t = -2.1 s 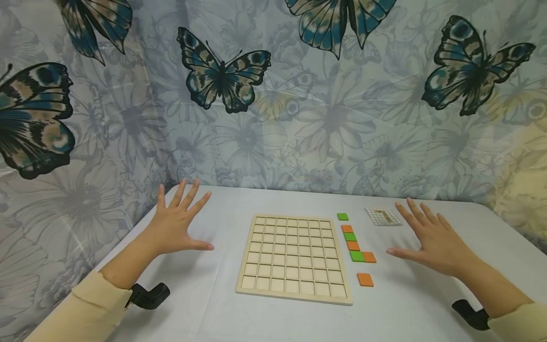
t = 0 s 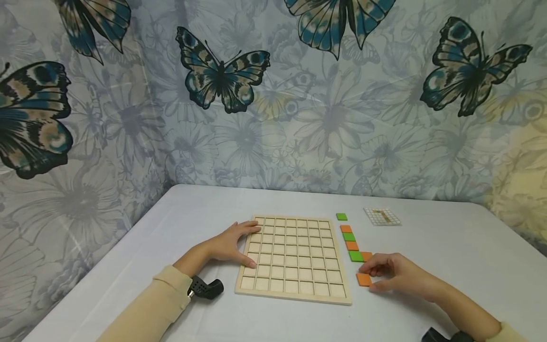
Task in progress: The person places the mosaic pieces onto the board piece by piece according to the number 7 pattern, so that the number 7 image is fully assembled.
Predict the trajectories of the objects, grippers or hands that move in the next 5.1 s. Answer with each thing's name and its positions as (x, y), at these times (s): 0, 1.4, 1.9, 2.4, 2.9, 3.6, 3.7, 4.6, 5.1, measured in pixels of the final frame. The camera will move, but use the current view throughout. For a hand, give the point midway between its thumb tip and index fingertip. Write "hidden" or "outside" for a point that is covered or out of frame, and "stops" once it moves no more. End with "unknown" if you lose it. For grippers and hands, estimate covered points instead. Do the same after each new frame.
orange square tile: (364, 279) (365, 281) (365, 280) (363, 272) (350, 255) (326, 241) (323, 240) (296, 229) (283, 224)
right hand: (374, 281) (374, 283) (376, 283) (372, 274) (358, 257) (334, 243) (332, 241) (304, 230) (291, 226)

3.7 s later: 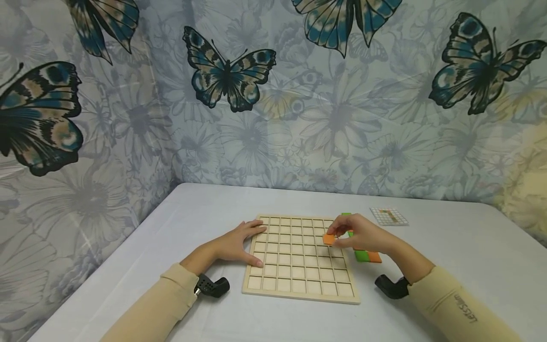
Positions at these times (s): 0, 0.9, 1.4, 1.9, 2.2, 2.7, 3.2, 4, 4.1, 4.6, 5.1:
orange square tile: (329, 239) (301, 228) (288, 223) (285, 222) (284, 228) stops
right hand: (338, 241) (310, 229) (297, 226) (293, 225) (293, 229) (293, 231) (293, 231) (295, 229) (296, 229) (307, 231) (325, 237)

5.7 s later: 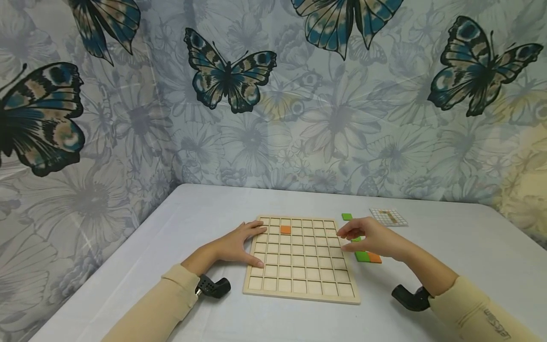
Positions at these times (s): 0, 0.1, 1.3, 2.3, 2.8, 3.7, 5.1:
green square tile: (362, 256) (362, 256) (361, 257) (362, 257) (360, 254) (341, 235) (302, 225)
right hand: (347, 244) (351, 245) (370, 260) (371, 261) (369, 259) (350, 239) (310, 227)

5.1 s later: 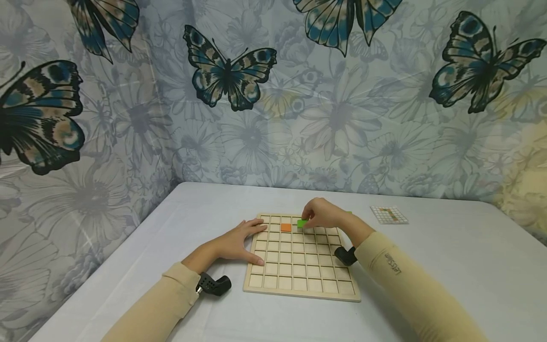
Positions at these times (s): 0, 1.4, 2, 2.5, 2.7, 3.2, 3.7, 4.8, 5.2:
right hand: (310, 225) (304, 228) (306, 226) (313, 227) (319, 229) (342, 233) (360, 243) (385, 259) (385, 260)

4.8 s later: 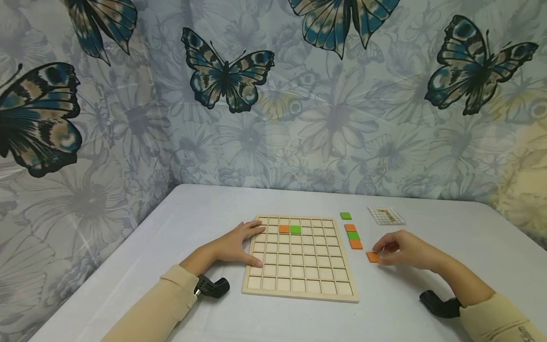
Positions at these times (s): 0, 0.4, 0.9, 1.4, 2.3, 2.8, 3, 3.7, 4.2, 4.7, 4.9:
orange square tile: (373, 256) (373, 257) (374, 258) (374, 257) (345, 236) (327, 227) (323, 224) (309, 222) (306, 226) stops
right hand: (383, 259) (383, 260) (383, 261) (382, 261) (353, 241) (335, 228) (332, 226) (317, 224) (314, 228) stops

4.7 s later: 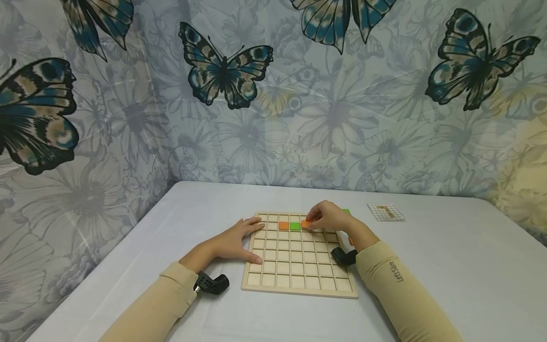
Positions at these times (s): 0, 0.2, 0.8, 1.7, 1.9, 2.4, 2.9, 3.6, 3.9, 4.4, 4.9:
right hand: (314, 226) (314, 226) (314, 227) (315, 227) (315, 226) (329, 223) (348, 228) (361, 240) stops

